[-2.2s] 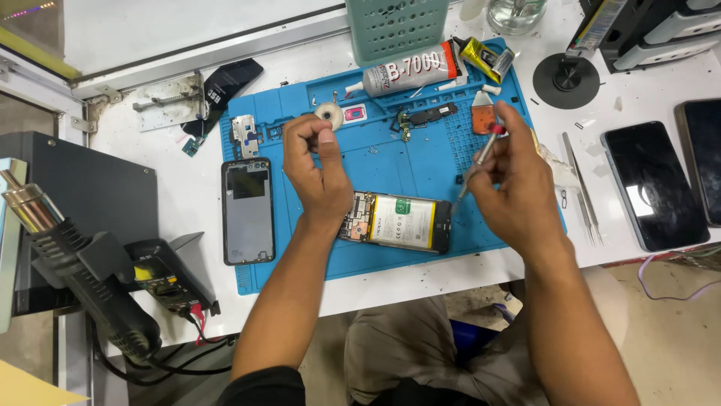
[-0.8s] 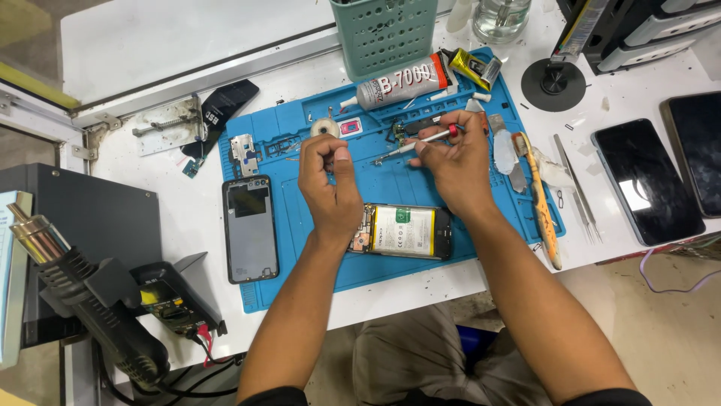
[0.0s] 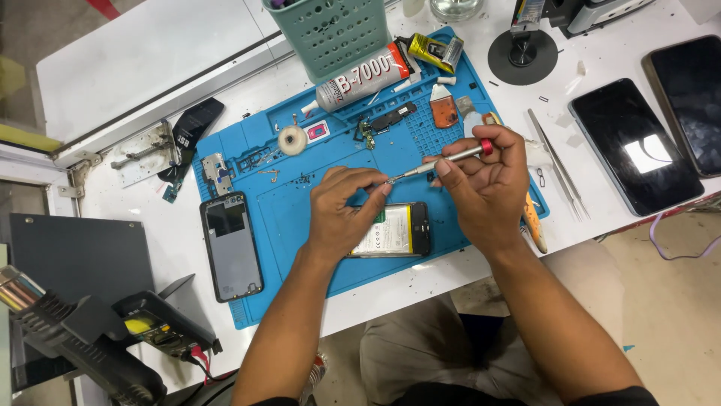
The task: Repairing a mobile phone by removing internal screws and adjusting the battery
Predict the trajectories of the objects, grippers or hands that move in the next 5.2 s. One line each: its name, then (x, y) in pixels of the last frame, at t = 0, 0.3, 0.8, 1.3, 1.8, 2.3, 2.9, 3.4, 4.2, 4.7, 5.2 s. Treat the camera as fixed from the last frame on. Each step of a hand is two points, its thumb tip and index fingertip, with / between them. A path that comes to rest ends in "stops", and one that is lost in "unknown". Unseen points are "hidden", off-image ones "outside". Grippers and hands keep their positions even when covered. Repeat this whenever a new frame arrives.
silver screwdriver with red cap: (442, 161) (448, 166) (453, 167) (454, 168) (459, 172) (467, 177) (465, 194) (450, 202) (439, 206) (435, 208) (448, 201)
left hand: (392, 184)/(389, 175) (383, 183)/(393, 177) (380, 181)/(391, 173) (385, 184)/(395, 180) (391, 188)/(396, 184) (403, 193)/(405, 190) (413, 227)/(411, 208) (417, 237)/(415, 214) (418, 236)/(417, 210) (418, 233)/(413, 218) (421, 230)/(412, 210)
right hand: (442, 163)/(476, 131) (449, 168)/(483, 138) (457, 169)/(492, 142) (456, 170)/(492, 142) (458, 178)/(498, 144) (456, 184)/(515, 137) (455, 206)/(486, 151) (444, 212)/(456, 168) (434, 211)/(437, 187) (427, 217)/(432, 189) (436, 213)/(452, 173)

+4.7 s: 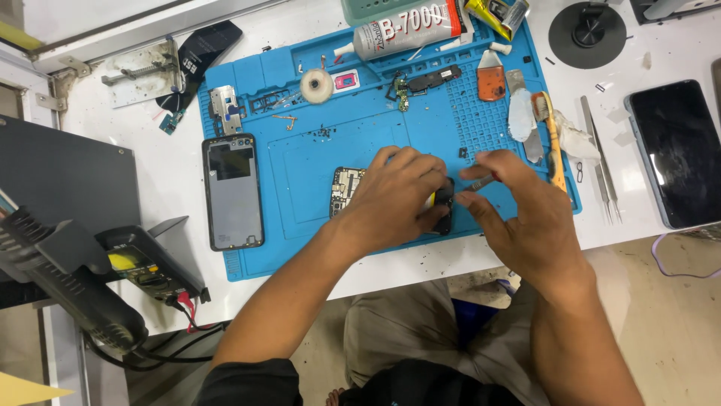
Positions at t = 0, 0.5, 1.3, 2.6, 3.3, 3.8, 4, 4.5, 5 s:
silver screwdriver with red cap: (478, 185) (493, 180) (530, 167) (543, 172) (542, 183) (533, 187) (502, 195) (496, 198) (482, 202)
left hand: (442, 210)/(440, 193) (446, 208)/(443, 184) (461, 191)/(455, 196) (449, 182)/(451, 192) (448, 181)/(450, 195) (440, 178)/(459, 178) (437, 175)/(447, 170) (438, 184)/(442, 176) (440, 198)/(441, 181)
right hand: (464, 193)/(480, 163) (474, 191)/(507, 149) (504, 168)/(578, 125) (523, 170)/(598, 135) (523, 181)/(598, 163) (508, 191)/(575, 161) (483, 203)/(527, 166) (478, 205)/(515, 168) (471, 216)/(493, 174)

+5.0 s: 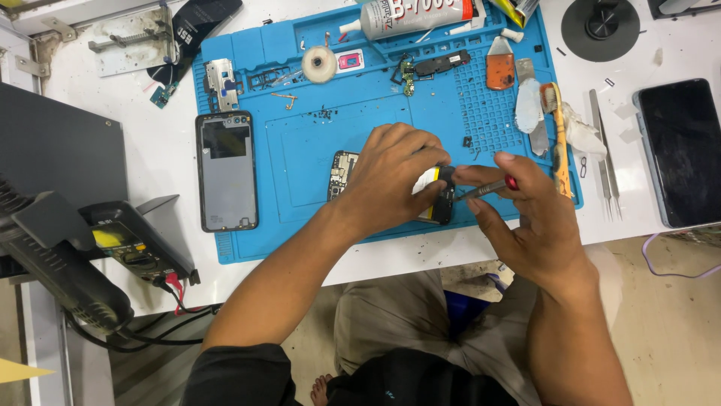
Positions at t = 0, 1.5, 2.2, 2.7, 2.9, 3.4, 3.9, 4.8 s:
silver screwdriver with red cap: (487, 189) (517, 171) (534, 165) (550, 171) (550, 173) (553, 173) (554, 172) (520, 173)
left hand: (441, 186)/(443, 168) (441, 186)/(453, 181) (458, 186)/(458, 193) (454, 172)/(458, 188) (454, 171)/(458, 189) (453, 171)/(456, 187) (452, 171)/(455, 188) (432, 156)/(443, 155)
right hand: (473, 204)/(501, 159) (499, 184)/(542, 136) (515, 170)/(582, 126) (538, 170)/(621, 137) (536, 170)/(618, 139) (538, 172)/(619, 142) (540, 172)/(622, 141) (501, 178)/(559, 148)

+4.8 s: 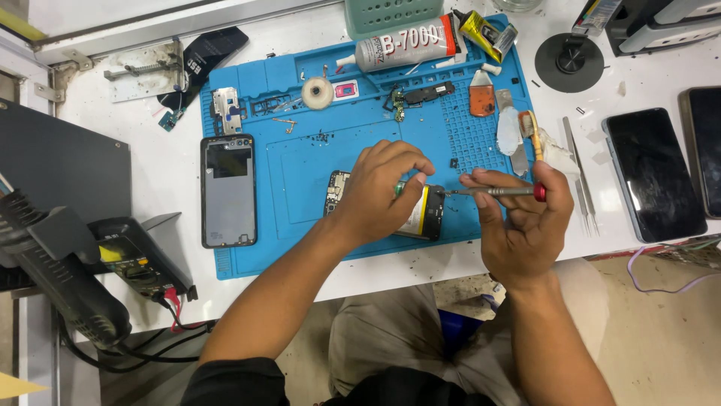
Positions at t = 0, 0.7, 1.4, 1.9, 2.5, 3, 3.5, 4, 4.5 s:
silver screwdriver with red cap: (499, 192) (482, 184) (460, 160) (456, 162) (456, 165) (458, 166) (462, 166) stops
left hand: (421, 176)/(431, 175) (426, 197)/(424, 193) (430, 198)/(424, 188) (429, 199)/(426, 187) (429, 200)/(426, 187) (430, 187)/(429, 181) (430, 184)/(427, 184) (428, 181)/(427, 181) (422, 181)/(423, 179)
right hand: (483, 196)/(531, 169) (469, 188)/(511, 156) (435, 164)/(461, 121) (444, 166)/(459, 128) (451, 176)/(455, 134) (453, 173)/(459, 135) (454, 174)/(462, 133) (453, 171)/(471, 134) (453, 172)/(472, 136)

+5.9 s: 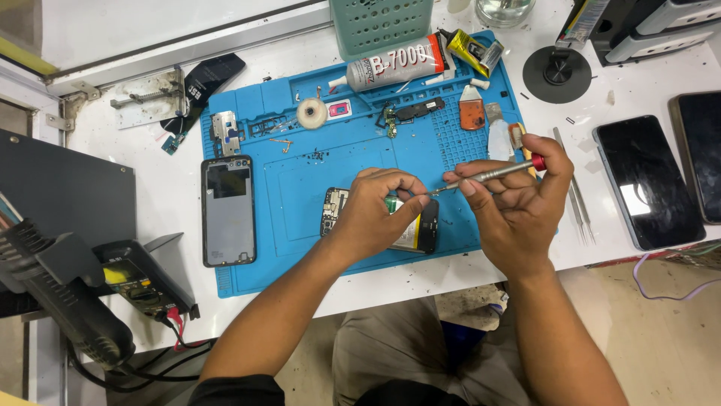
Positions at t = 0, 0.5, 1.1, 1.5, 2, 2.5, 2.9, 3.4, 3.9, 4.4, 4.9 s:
silver screwdriver with red cap: (491, 176) (497, 176) (457, 223) (452, 225) (439, 237) (440, 229) (442, 228) (430, 239) (433, 235) (499, 194) (502, 193)
left hand: (429, 200)/(425, 201) (432, 207)/(425, 196) (424, 226)/(420, 204) (426, 223)/(421, 206) (427, 223)/(421, 208) (423, 224)/(424, 209) (418, 247)/(426, 208) (411, 252)/(424, 212) (412, 255)/(423, 209) (433, 230)/(433, 219) (436, 216)/(433, 225)
right hand: (465, 184)/(520, 147) (474, 184)/(532, 145) (444, 237)/(453, 199) (438, 237)/(446, 202) (415, 256)/(429, 231) (424, 248)/(428, 207) (423, 247)/(433, 207) (431, 253)/(423, 219) (431, 243)/(433, 215) (478, 198)/(530, 155) (480, 193)/(536, 156)

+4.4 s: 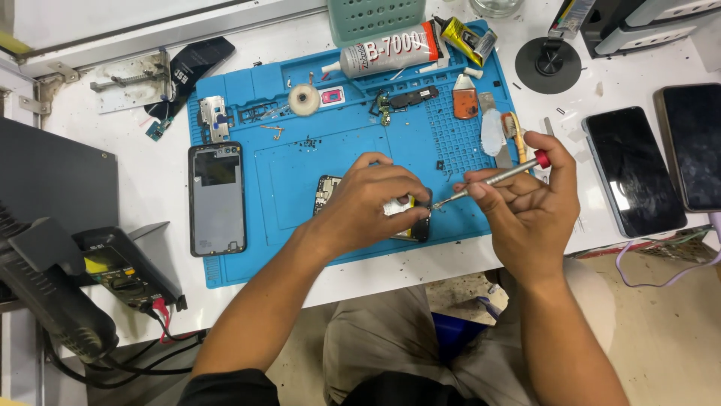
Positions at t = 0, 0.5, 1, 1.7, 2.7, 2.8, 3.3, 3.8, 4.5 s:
silver screwdriver with red cap: (493, 179) (497, 178) (501, 174) (509, 177) (465, 194) (462, 193) (453, 192) (438, 189) (443, 186)
left hand: (428, 216)/(428, 205) (431, 202)/(428, 211) (412, 182)/(419, 194) (421, 185)/(425, 196) (400, 171)/(418, 163) (399, 171)/(417, 163) (399, 171)/(416, 164) (393, 167)/(410, 157) (387, 169)/(406, 153)
right hand: (473, 184)/(525, 140) (475, 179)/(531, 141) (484, 172)/(542, 141) (493, 174)/(556, 148) (447, 201)/(477, 169) (445, 200)/(473, 167) (439, 203)/(462, 167) (429, 194)/(438, 167) (430, 189)/(443, 169)

